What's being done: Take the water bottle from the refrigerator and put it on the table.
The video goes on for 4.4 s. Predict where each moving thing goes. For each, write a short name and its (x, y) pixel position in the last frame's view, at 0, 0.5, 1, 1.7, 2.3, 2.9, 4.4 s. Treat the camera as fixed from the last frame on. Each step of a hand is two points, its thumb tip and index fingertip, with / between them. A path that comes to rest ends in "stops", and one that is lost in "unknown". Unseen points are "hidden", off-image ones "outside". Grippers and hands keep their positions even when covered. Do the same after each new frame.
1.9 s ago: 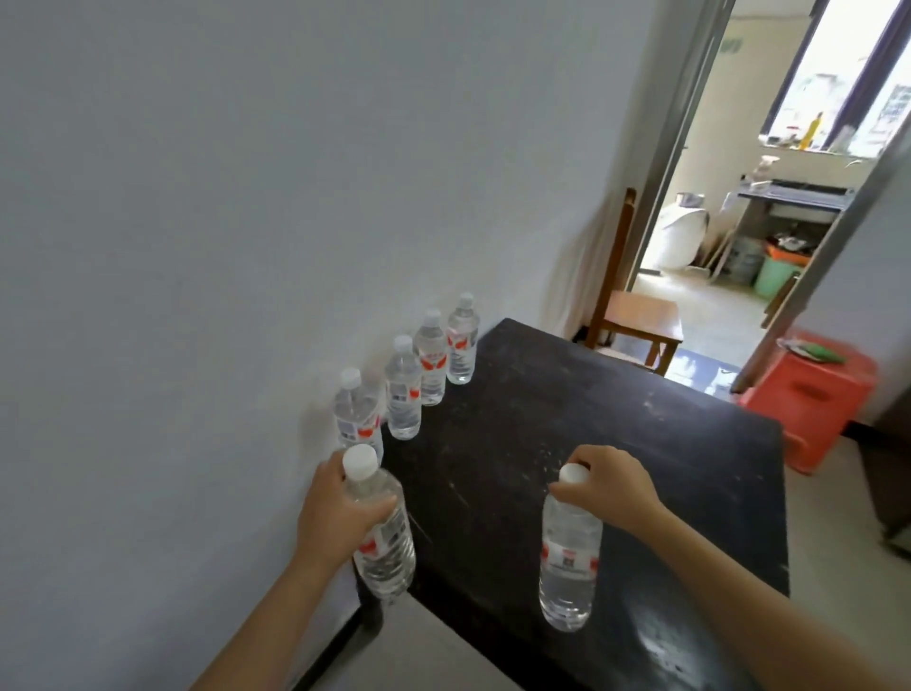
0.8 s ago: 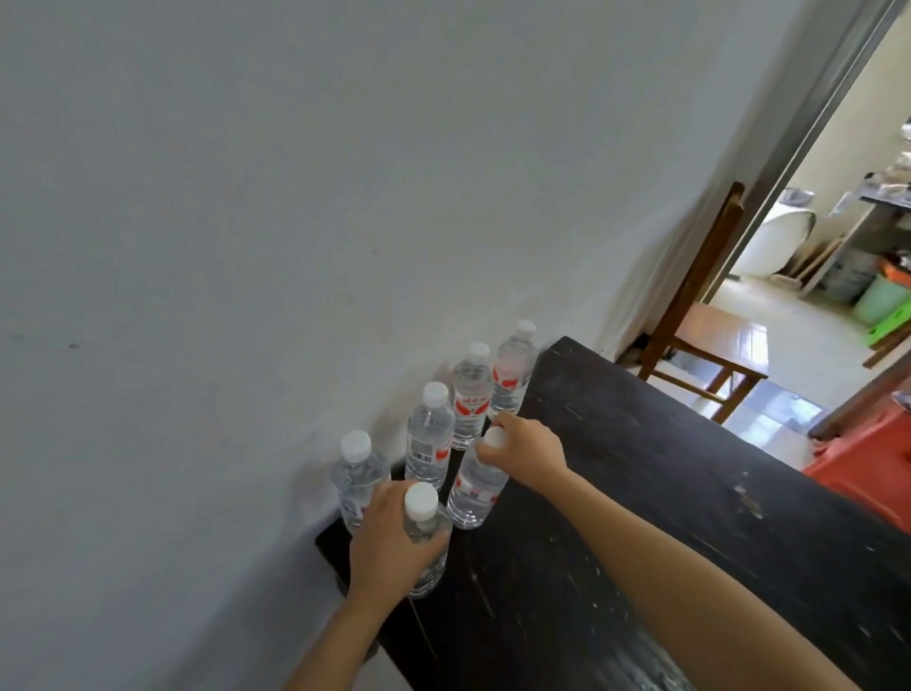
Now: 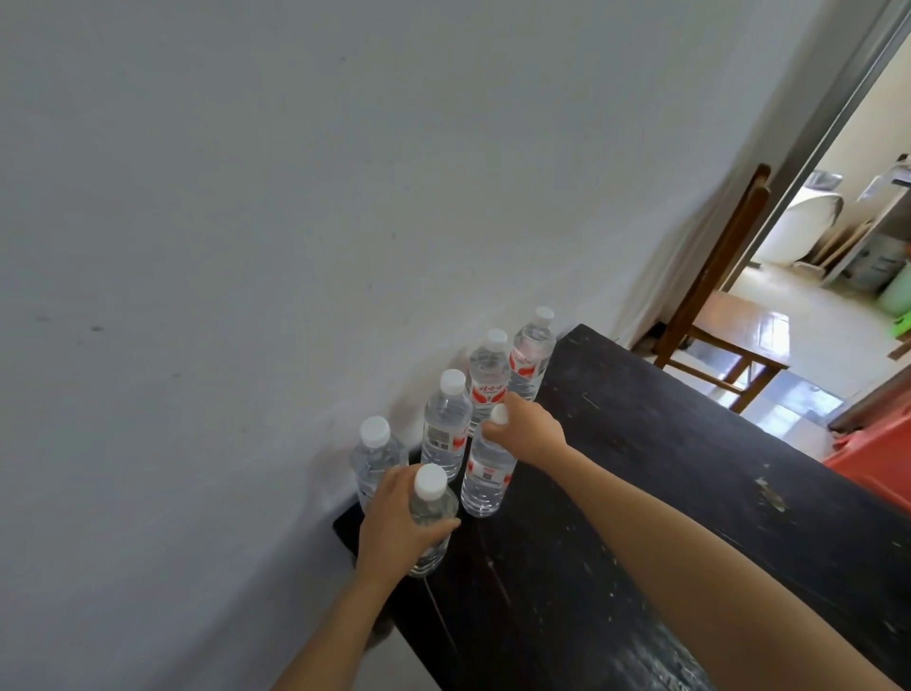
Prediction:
left hand: (461, 518)/(432, 469) (462, 512)/(434, 469) (459, 537)/(418, 477) (439, 649)/(402, 574) outside/(477, 649) outside unknown
right hand: (482, 423)/(497, 406) (484, 426)/(500, 408) (502, 423)/(534, 388) (596, 590)/(615, 552) outside unknown

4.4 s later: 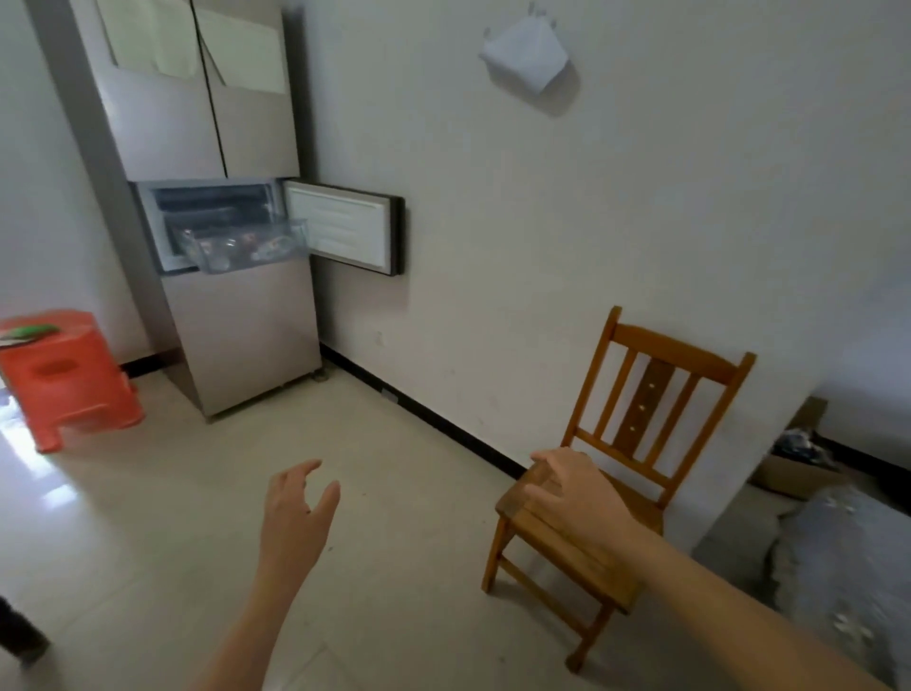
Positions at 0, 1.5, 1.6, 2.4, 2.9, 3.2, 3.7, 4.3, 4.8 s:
left hand: (332, 486)/(318, 463) (261, 254)/(244, 245) (261, 247)/(249, 238) (255, 222)/(243, 216) (228, 207)/(205, 199) (231, 214)/(208, 208) (229, 205)/(202, 204) (236, 239)/(213, 235) (231, 241)/(204, 239)
right hand: (522, 481)/(526, 448) (377, 225)/(373, 209) (372, 228)/(368, 212) (329, 218)/(323, 208) (277, 201)/(270, 190) (274, 214)/(268, 201) (257, 216)/(249, 206) (253, 236)/(243, 229) (255, 244)/(246, 235)

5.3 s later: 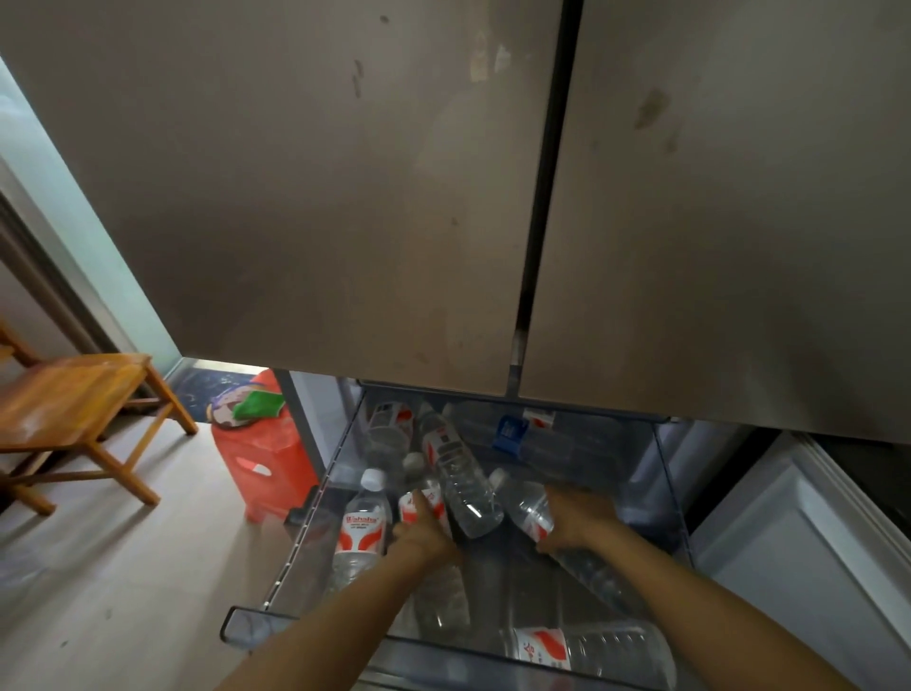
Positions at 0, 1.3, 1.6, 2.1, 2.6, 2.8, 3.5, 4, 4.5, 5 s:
clear water bottle with red label: (431, 541) (456, 494) (446, 508) (415, 525) (406, 540) (409, 537) (311, 591) outside hidden hidden
clear water bottle with red label: (555, 530) (562, 501) (554, 507) (527, 513) (566, 523) (563, 532) (605, 563) outside hidden hidden
left hand: (463, 554)/(412, 482) (465, 527)/(444, 434) (459, 535)/(436, 442) (445, 539)/(422, 463) (441, 490)/(427, 455) (443, 473)/(424, 446) (281, 455)/(232, 427) unknown
right hand: (535, 546)/(545, 484) (540, 497)/(579, 452) (552, 462)/(563, 416) (507, 460)/(514, 415) (573, 461)/(592, 460) (571, 492)/(585, 467) (618, 473)/(619, 454) outside unknown

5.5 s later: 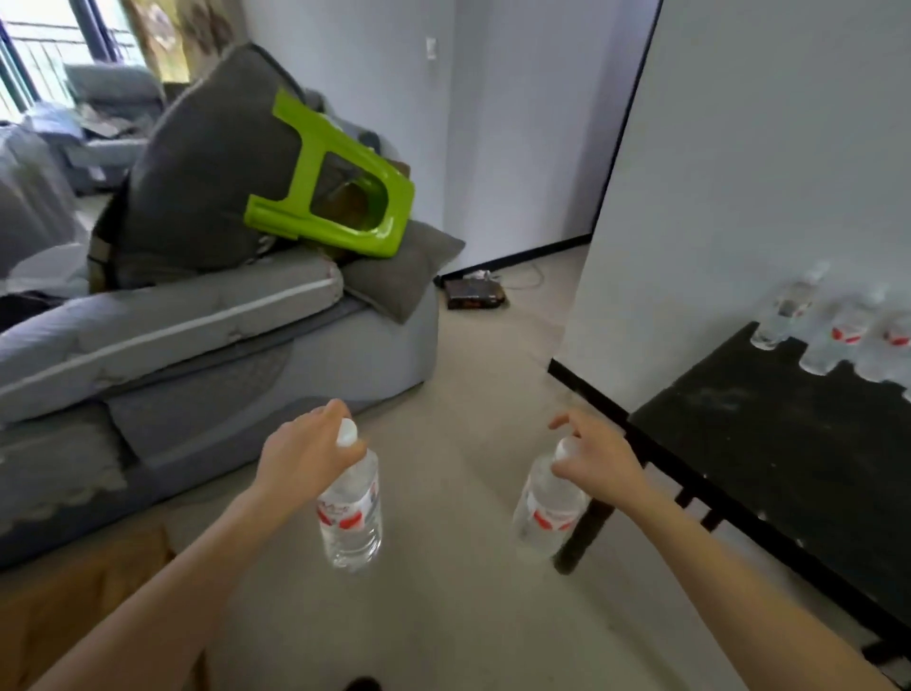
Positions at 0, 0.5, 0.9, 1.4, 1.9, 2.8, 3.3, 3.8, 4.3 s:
clear water bottle with red label: (349, 500) (367, 334) (467, 294) (551, 262) (696, 263) (828, 305) (885, 311) (891, 327) (890, 324)
clear water bottle with red label: (551, 503) (498, 354) (567, 322) (633, 283) (743, 290) (867, 353) (886, 340) (882, 375) (885, 386)
left hand: (363, 426)/(341, 421) (382, 294)/(367, 288) (475, 254)/(464, 249) (572, 233)/(564, 227) (716, 252)/(709, 246) (871, 309)/(878, 309) outside outside outside
right hand: (552, 462)/(544, 423) (506, 327)/(516, 308) (567, 289)/(571, 273) (641, 261)/(653, 245) (763, 282)/(788, 270) outside outside outside outside

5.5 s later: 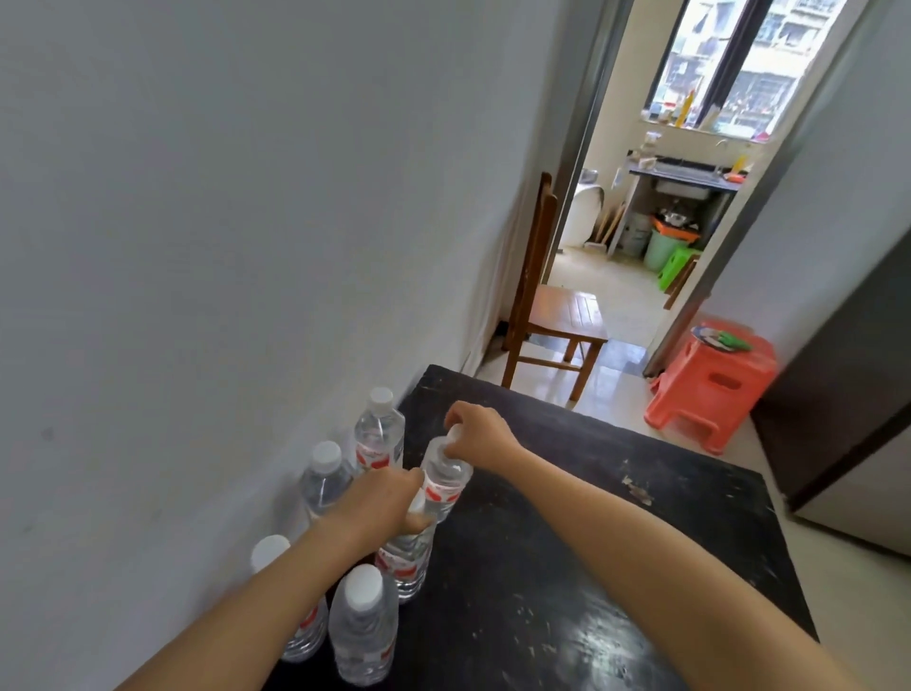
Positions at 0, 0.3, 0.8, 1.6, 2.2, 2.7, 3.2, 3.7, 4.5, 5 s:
clear water bottle with red label: (406, 549) (404, 549) (407, 551) (406, 551) (405, 568) (405, 568) (405, 568) hidden hidden hidden
left hand: (433, 503)/(417, 484) (433, 504)/(420, 482) (437, 501)/(427, 473) (434, 504)/(427, 475) (493, 489)/(473, 440) outside/(839, 645) outside unknown
right hand: (441, 439)/(442, 420) (429, 446)/(426, 419) (427, 443)/(427, 415) (442, 434)/(434, 408) (601, 490)/(609, 442) outside unknown

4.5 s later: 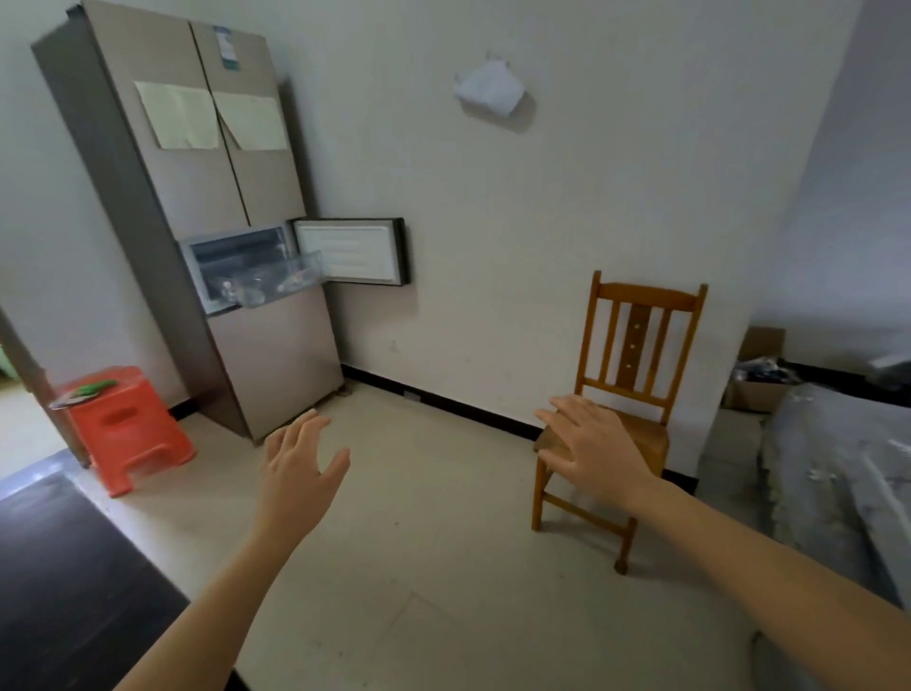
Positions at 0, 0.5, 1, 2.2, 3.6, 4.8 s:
left hand: (341, 449)/(324, 417) (405, 384)/(388, 361) (450, 322)/(438, 308) (364, 259)/(344, 245) (255, 251)/(240, 245) (248, 277)/(246, 280)
right hand: (537, 443)/(532, 399) (546, 380)/(539, 352) (549, 321)/(545, 304) (398, 253)/(390, 248) (287, 245)/(279, 238) (285, 281)/(280, 288)

